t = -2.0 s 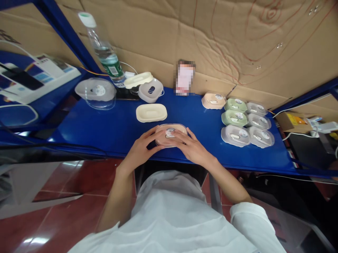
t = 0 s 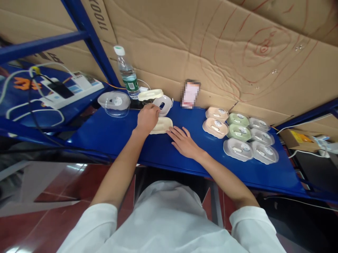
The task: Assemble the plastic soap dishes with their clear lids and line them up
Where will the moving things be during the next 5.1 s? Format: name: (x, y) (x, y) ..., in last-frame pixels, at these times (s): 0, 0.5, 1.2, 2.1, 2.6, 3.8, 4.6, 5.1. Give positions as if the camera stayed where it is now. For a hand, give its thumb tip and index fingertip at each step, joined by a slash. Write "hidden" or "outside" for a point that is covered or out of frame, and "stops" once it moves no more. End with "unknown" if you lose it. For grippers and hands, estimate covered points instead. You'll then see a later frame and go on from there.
cream soap dish tray: (161, 126) (172, 128) (172, 132) (175, 131) (172, 136) hidden hidden hidden
grey slotted soap dish insert: (163, 105) (168, 114) (171, 127) (173, 128) (172, 133) (174, 138) (206, 144) (212, 142)
clear lid with sticker: (117, 104) (117, 104) (117, 104) (132, 114) (168, 120) (174, 134) (206, 142) (213, 140)
grey slotted soap dish insert: (112, 100) (112, 100) (112, 100) (112, 100) (112, 100) (112, 100) (138, 113) (152, 133)
left hand: (158, 113)/(160, 112) (163, 120)/(163, 117) (163, 128)/(161, 119) (140, 125)/(127, 104) (167, 133)/(166, 112) (176, 146)/(173, 131) (144, 126)/(141, 116) (158, 142)/(156, 137)
right hand: (174, 142)/(166, 132) (181, 139)/(177, 126) (178, 137)/(170, 134) (179, 139)/(172, 133) (178, 139)/(173, 137) (180, 137)/(178, 126) (207, 152)/(209, 139) (173, 147)/(166, 135)

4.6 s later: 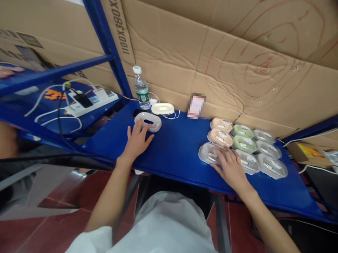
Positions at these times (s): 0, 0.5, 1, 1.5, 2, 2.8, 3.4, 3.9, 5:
clear lid with sticker: (211, 153) (218, 151) stops
grey slotted soap dish insert: (148, 122) (158, 140) (167, 142) (183, 136) (178, 136) (179, 141) stops
cream soap dish tray: (163, 108) (163, 108) (164, 109) (157, 126) (163, 143) (177, 144) (176, 144) (175, 145) hidden
clear lid with sticker: hidden hidden hidden (159, 113) (159, 113) (159, 113) (159, 113) (159, 112) (176, 138)
left hand: (152, 134)/(150, 125) (164, 151)/(163, 146) (162, 114)/(162, 110) (151, 133)/(151, 133) (157, 149)/(160, 143) (169, 150)/(171, 142) (168, 151)/(169, 146) (163, 117)/(165, 109) (173, 151)/(173, 140)
right hand: (212, 163)/(214, 150) (179, 157)/(173, 144) (175, 155)/(176, 144) (183, 148)/(184, 147) (186, 146)/(181, 137) (184, 150)/(178, 146) (181, 152)/(176, 146) (181, 150)/(175, 147) (181, 147)/(178, 137)

